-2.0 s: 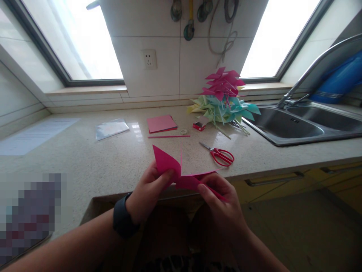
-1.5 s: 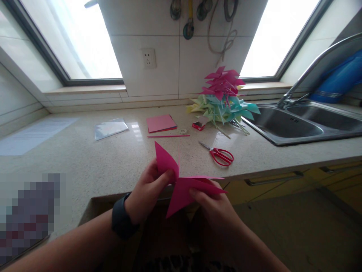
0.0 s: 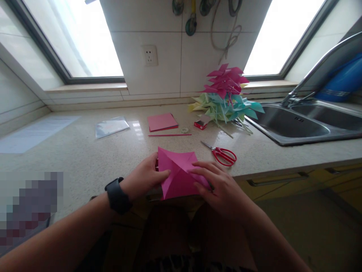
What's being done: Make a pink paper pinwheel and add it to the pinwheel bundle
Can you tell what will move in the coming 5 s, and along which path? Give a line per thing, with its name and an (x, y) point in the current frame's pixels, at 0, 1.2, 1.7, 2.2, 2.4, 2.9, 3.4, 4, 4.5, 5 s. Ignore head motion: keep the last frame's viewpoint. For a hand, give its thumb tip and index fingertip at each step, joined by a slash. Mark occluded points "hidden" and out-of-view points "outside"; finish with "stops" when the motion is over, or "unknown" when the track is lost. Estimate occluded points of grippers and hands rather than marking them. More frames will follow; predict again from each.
pink paper square with diagonal cuts: (182, 173) (181, 161) (180, 160) (178, 157) (179, 156) (174, 152) stops
red-handled scissors: (218, 153) (218, 153) (218, 154) (220, 144) (210, 150) (186, 150) (186, 149) (189, 149) stops
left hand: (175, 172)/(174, 161) (179, 187)/(180, 186) (177, 178)/(179, 176) (174, 169)/(177, 168) (173, 168)/(176, 167) (172, 162)/(174, 160) (177, 167)/(175, 160) (177, 162)/(175, 172) stops
right hand: (197, 184)/(189, 173) (210, 167)/(206, 156) (222, 160)/(224, 159) (216, 156)/(214, 152) (195, 161)/(200, 162) (174, 160)/(177, 161) (174, 159)/(180, 160) (177, 162)/(183, 161) (175, 163)/(182, 163) (175, 166)/(184, 164)

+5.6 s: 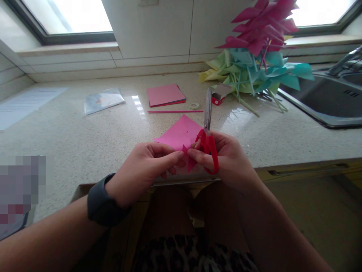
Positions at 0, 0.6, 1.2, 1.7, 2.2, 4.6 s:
red-handled scissors: (208, 134) (207, 134) (207, 134) (215, 132) (221, 191) (216, 190)
right hand: (184, 154)/(196, 151) (182, 155)/(194, 151) (184, 154)/(196, 152) (196, 140)/(203, 150) (207, 204)/(220, 208) (202, 196)/(213, 207)

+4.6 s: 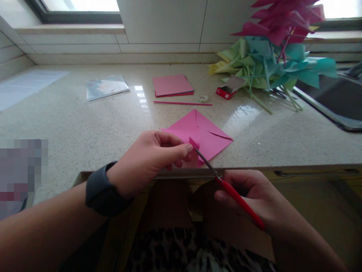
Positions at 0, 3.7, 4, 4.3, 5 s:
pink paper square with diagonal cuts: (197, 132) (202, 134) (203, 133) (203, 133) (208, 139)
red-handled scissors: (226, 187) (233, 189) (240, 182) (244, 180) (261, 191)
left hand: (197, 148)/(191, 159) (191, 136)/(189, 152) (196, 146)/(190, 151) (196, 153)/(190, 146) (185, 149)/(188, 145)
right hand: (211, 192)/(221, 204) (219, 195)/(234, 206) (228, 193)/(236, 201) (231, 189)/(238, 199) (247, 197)/(251, 207)

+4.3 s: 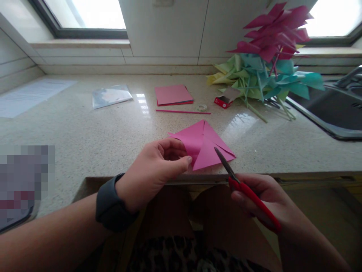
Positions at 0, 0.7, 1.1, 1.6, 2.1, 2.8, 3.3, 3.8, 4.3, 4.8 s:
pink paper square with diagonal cuts: (203, 141) (207, 147) (203, 147) (203, 148) (207, 152) (218, 156) (216, 157) (216, 156) (211, 156) (213, 157)
red-handled scissors: (241, 186) (258, 196) (266, 208) (265, 210) (262, 210) (255, 183) (252, 181) (251, 179) (242, 177) (242, 178)
left hand: (196, 160)/(190, 154) (186, 157)/(188, 152) (165, 137)/(165, 132) (200, 190)/(204, 168) (211, 189)/(210, 180) (213, 198)/(210, 191) (212, 198)/(211, 192) (210, 183)/(204, 198) (214, 191)/(208, 194) (218, 193)/(214, 195)
right hand: (229, 194)/(235, 204) (244, 203)/(249, 213) (252, 214)/(258, 225) (253, 221)/(262, 227) (249, 223)/(254, 228) (228, 198)/(228, 195) (222, 196)/(226, 189) (221, 190)/(225, 187) (218, 188)/(219, 188) (215, 190)/(220, 191)

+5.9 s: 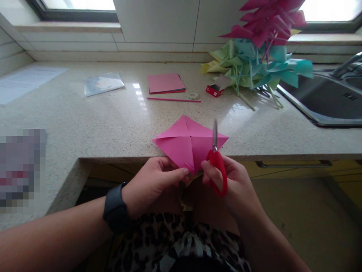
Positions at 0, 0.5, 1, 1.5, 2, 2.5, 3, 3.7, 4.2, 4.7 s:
pink paper square with diagonal cuts: (190, 139) (188, 139) (188, 141) (188, 141) (188, 141) (187, 141) (187, 142) (180, 139) stops
red-handled scissors: (215, 156) (223, 199) (219, 201) (220, 200) (220, 200) (220, 200) (220, 200) (206, 202) (204, 199) (203, 200)
left hand: (193, 170)/(191, 175) (191, 167)/(189, 173) (190, 168)/(187, 175) (190, 169)/(188, 176) (189, 168)/(186, 176) (190, 168)/(186, 177) (191, 168)/(186, 178) (189, 161)/(186, 169) stops
right hand: (200, 163)/(204, 172) (217, 210)/(228, 214) (212, 212)/(227, 219) (211, 210)/(229, 220) (213, 212)/(230, 219) (212, 211)/(231, 220) (211, 211)/(230, 219) (195, 211)/(209, 217) (193, 205)/(211, 215) (192, 205)/(209, 215)

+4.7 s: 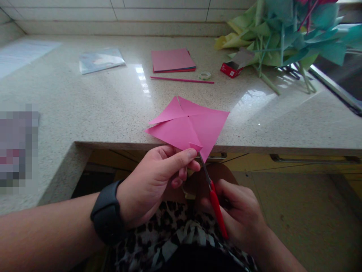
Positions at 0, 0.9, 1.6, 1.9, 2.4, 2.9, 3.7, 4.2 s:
pink paper square with diagonal cuts: (188, 121) (188, 120) (190, 121) (189, 120) (195, 121) (196, 122) (204, 127) (203, 126)
red-handled scissors: (214, 194) (226, 189) (236, 176) (231, 192) (231, 194) (232, 195) (238, 196) (253, 196)
left hand: (201, 149)/(198, 158) (197, 148)/(192, 159) (204, 159)/(199, 156) (204, 156)/(201, 153) (200, 155)/(200, 154) (205, 161)/(205, 152) (204, 164)/(205, 162) (207, 164)/(201, 162)
right hand: (201, 199)/(221, 211) (216, 189)/(233, 203) (219, 181)/(225, 193) (224, 201)/(223, 207) (228, 203)/(217, 196) (234, 206)/(221, 196) (248, 201)/(231, 205) (263, 204)/(253, 227)

